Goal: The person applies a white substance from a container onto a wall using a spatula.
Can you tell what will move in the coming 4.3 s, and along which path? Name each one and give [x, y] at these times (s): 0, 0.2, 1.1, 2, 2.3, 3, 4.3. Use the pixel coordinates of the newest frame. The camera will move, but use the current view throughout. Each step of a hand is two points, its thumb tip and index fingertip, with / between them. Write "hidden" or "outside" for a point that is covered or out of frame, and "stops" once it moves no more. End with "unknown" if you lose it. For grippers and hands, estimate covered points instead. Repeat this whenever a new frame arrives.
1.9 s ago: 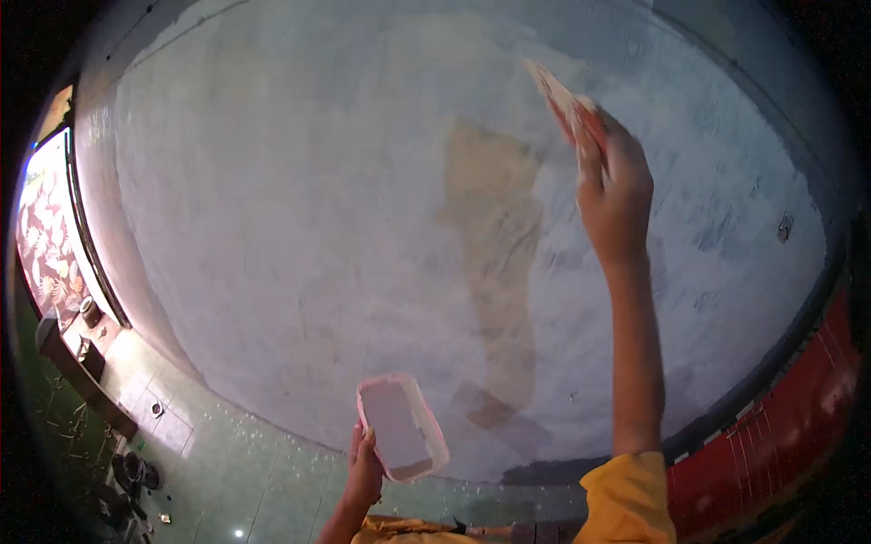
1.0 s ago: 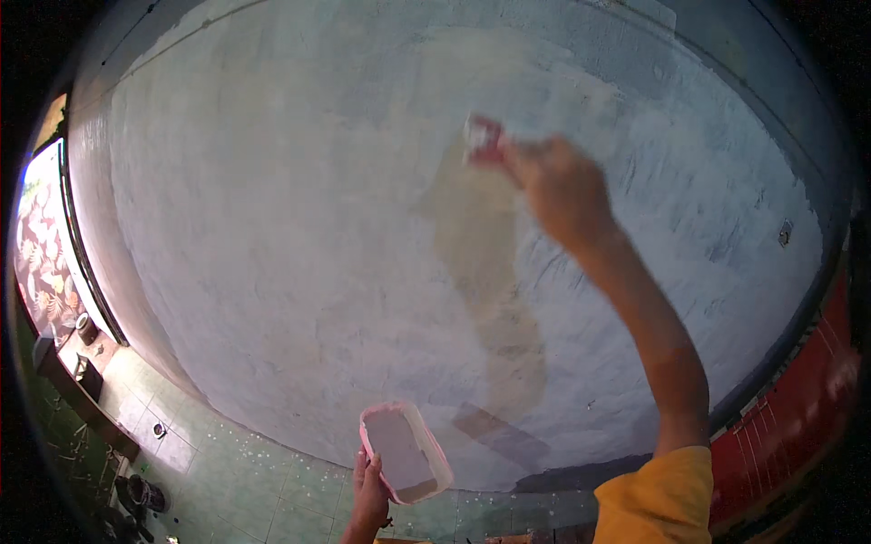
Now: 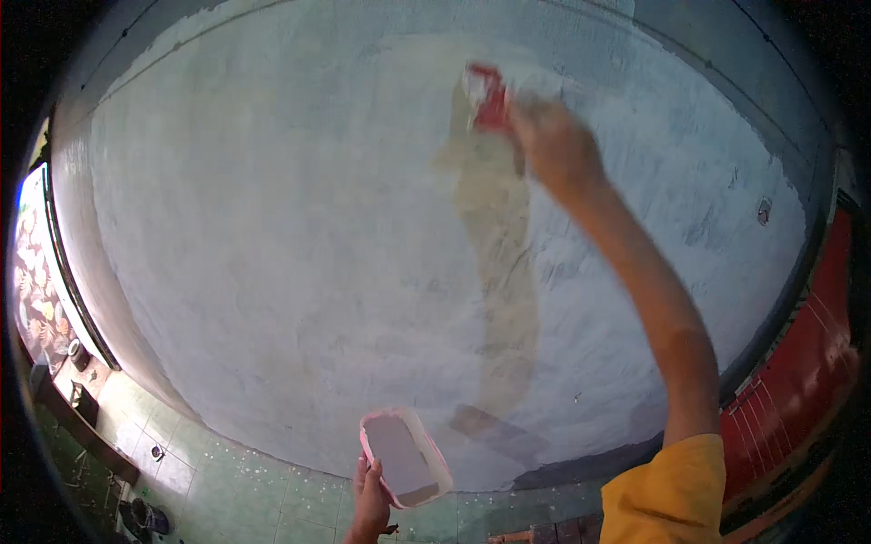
pink plastic putty container: [406, 457] [401, 463] [393, 467] [396, 469] [405, 472] [411, 477] [412, 475]
red flat putty spatula: [497, 101] [472, 203] [511, 156] [409, 457] [402, 467] [453, 459] [516, 208]
left hand: [375, 460]/[372, 443] [370, 465]/[367, 448] [361, 468]/[358, 452] [380, 478]/[374, 457] [382, 481]/[379, 461] [377, 480]/[376, 463] [377, 475]/[385, 464]
right hand: [525, 126]/[514, 100] [505, 204]/[495, 178] [541, 169]/[535, 151] [412, 456]/[420, 443] [401, 468]/[409, 450] [463, 450]/[460, 450] [536, 233]/[526, 206]

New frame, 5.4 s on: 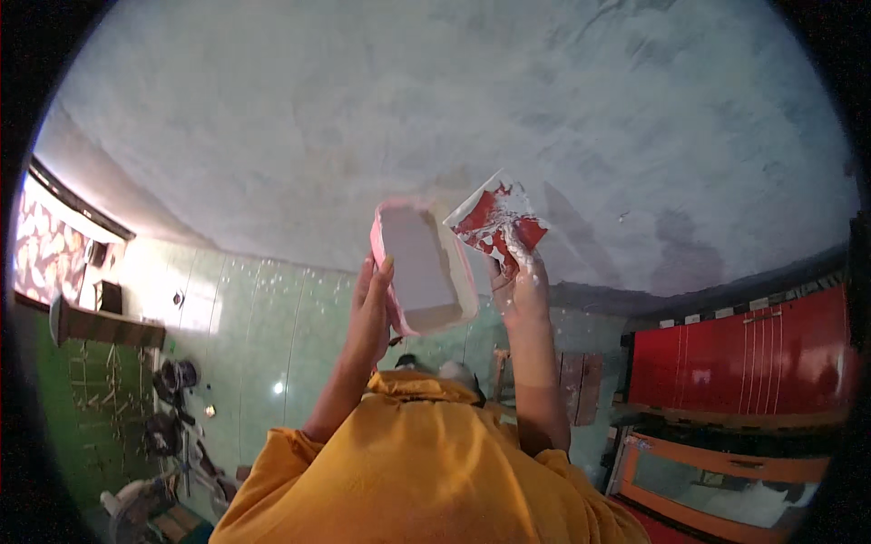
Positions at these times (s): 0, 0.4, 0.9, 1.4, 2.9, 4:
pink plastic putty container: [423, 268] [419, 276] [417, 288] [406, 301] [404, 282] [405, 291]
red flat putty spatula: [497, 220] [485, 273] [497, 249] [500, 252] [639, 105] [541, 84]
left hand: [382, 259]/[386, 246] [369, 268]/[384, 256] [364, 279]/[375, 257] [396, 271]/[390, 247] [360, 260]/[384, 257] [361, 269]/[382, 266]
right hand: [512, 231]/[510, 220] [482, 286]/[479, 268] [498, 259]/[504, 251] [514, 237]/[518, 218] [652, 130]/[653, 108] [558, 109]/[551, 73]

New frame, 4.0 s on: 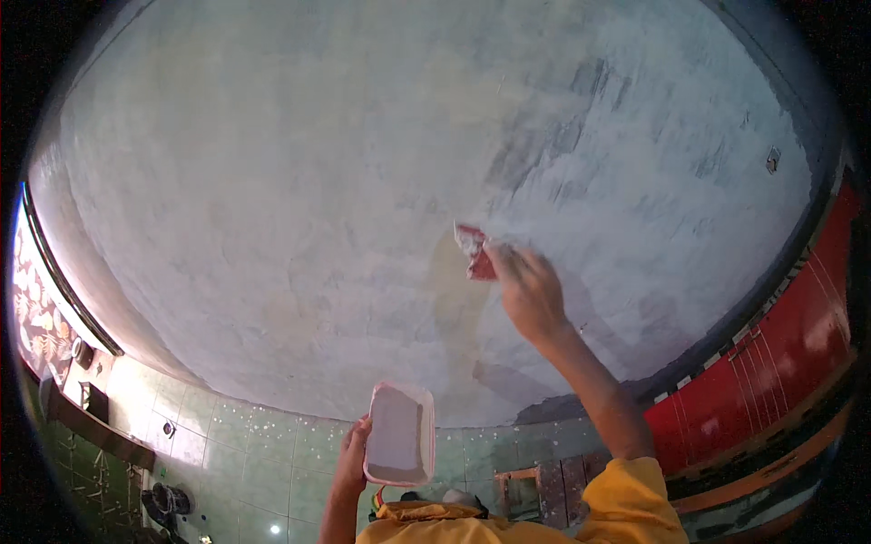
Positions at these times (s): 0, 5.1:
red flat putty spatula: [486, 253] outside
right hand: [502, 270]/[492, 242] outside

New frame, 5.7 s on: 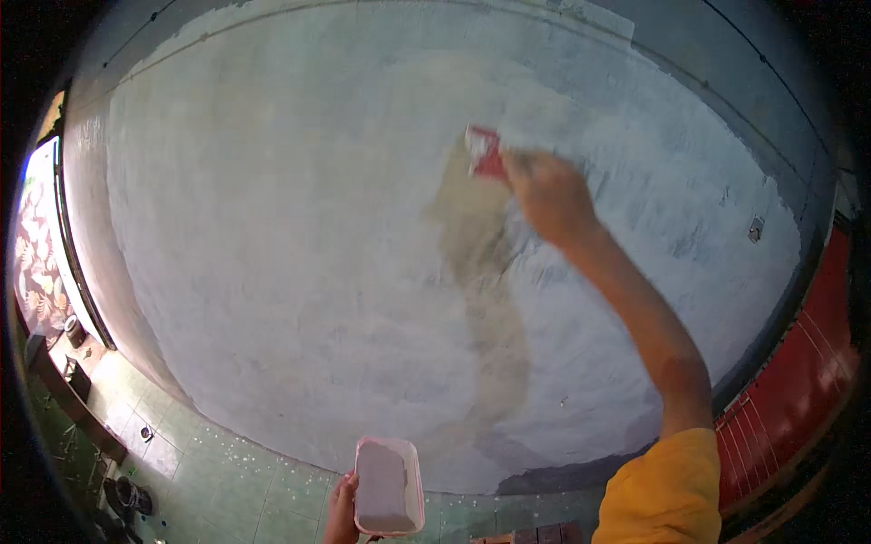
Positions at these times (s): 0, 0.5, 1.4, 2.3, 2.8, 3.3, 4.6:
pink plastic putty container: [389, 486] [381, 463] [375, 464] [381, 467] [381, 469] [384, 471] [375, 463]
red flat putty spatula: [491, 155] [441, 396] [394, 453] [408, 442] [391, 462] [376, 454] [447, 448]
left hand: [348, 473]/[367, 472] [344, 458]/[344, 442] [359, 472]/[342, 447] [352, 474]/[342, 451] [359, 478]/[345, 456] [365, 484]/[343, 458] [343, 464]/[339, 446]
right hand: [519, 171]/[510, 149] [455, 380]/[446, 383] [401, 459]/[403, 448] [407, 445]/[412, 440] [398, 468]/[396, 451] [386, 461]/[382, 452] [458, 438]/[452, 436]

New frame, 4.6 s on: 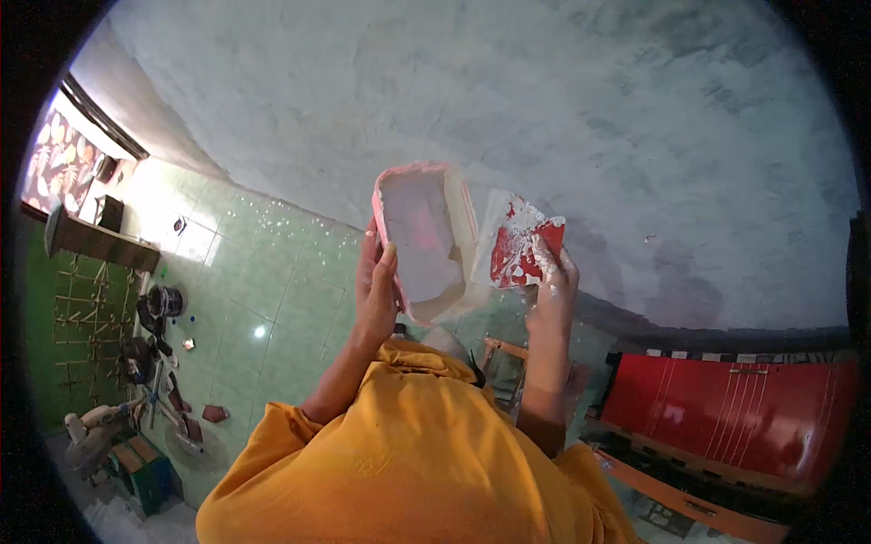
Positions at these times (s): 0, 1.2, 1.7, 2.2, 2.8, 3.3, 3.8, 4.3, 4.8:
pink plastic putty container: [427, 243] [443, 259] [436, 253] [437, 251] [443, 261] [437, 266] [416, 266] [410, 265] [416, 259]
red flat putty spatula: [524, 243] hidden hidden hidden hidden hidden hidden hidden outside
left hand: [385, 242]/[385, 213] [391, 262]/[417, 244] [387, 244]/[400, 229] [393, 257]/[407, 242] [398, 252]/[412, 238] [389, 263]/[402, 242] [369, 265]/[379, 241] [366, 264]/[374, 237] [378, 258]/[381, 228]

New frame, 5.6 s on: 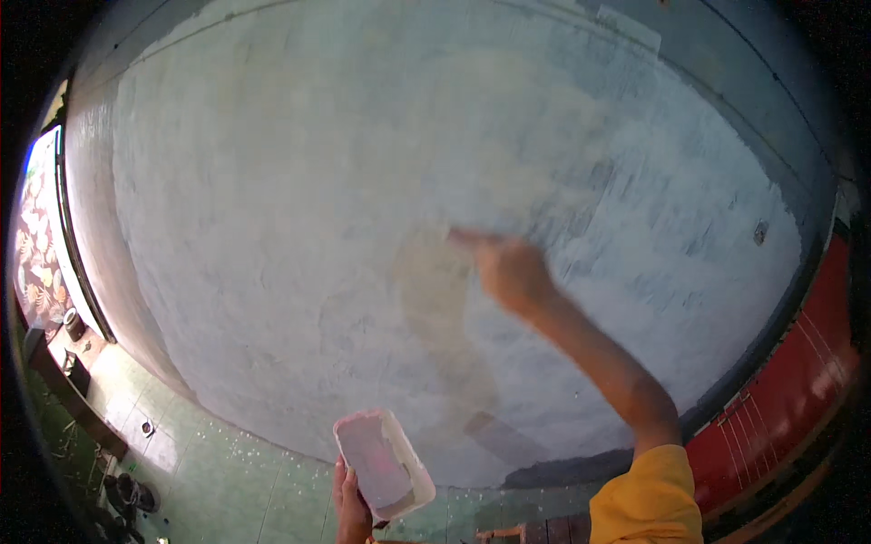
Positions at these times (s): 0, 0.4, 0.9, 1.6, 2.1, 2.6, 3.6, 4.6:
pink plastic putty container: [384, 464] [392, 451] [395, 447] [387, 451] [389, 452] [403, 453] [398, 451] [395, 442]
red flat putty spatula: [465, 241] outside [495, 130] [512, 95] [566, 132] [588, 42] outside [599, 67]
left hand: [349, 466]/[348, 447] [358, 453]/[366, 443] [363, 455]/[359, 443] [347, 449]/[354, 438] [361, 458]/[364, 444] [367, 456]/[373, 444] [362, 453]/[371, 443] [364, 450]/[368, 438]
right hand: [482, 252]/[466, 235] outside [510, 135]/[500, 109] [526, 99]/[517, 81] [598, 135]/[585, 114] [612, 62]/[599, 43] [630, 18]/[617, 3] [612, 62]/[596, 44]

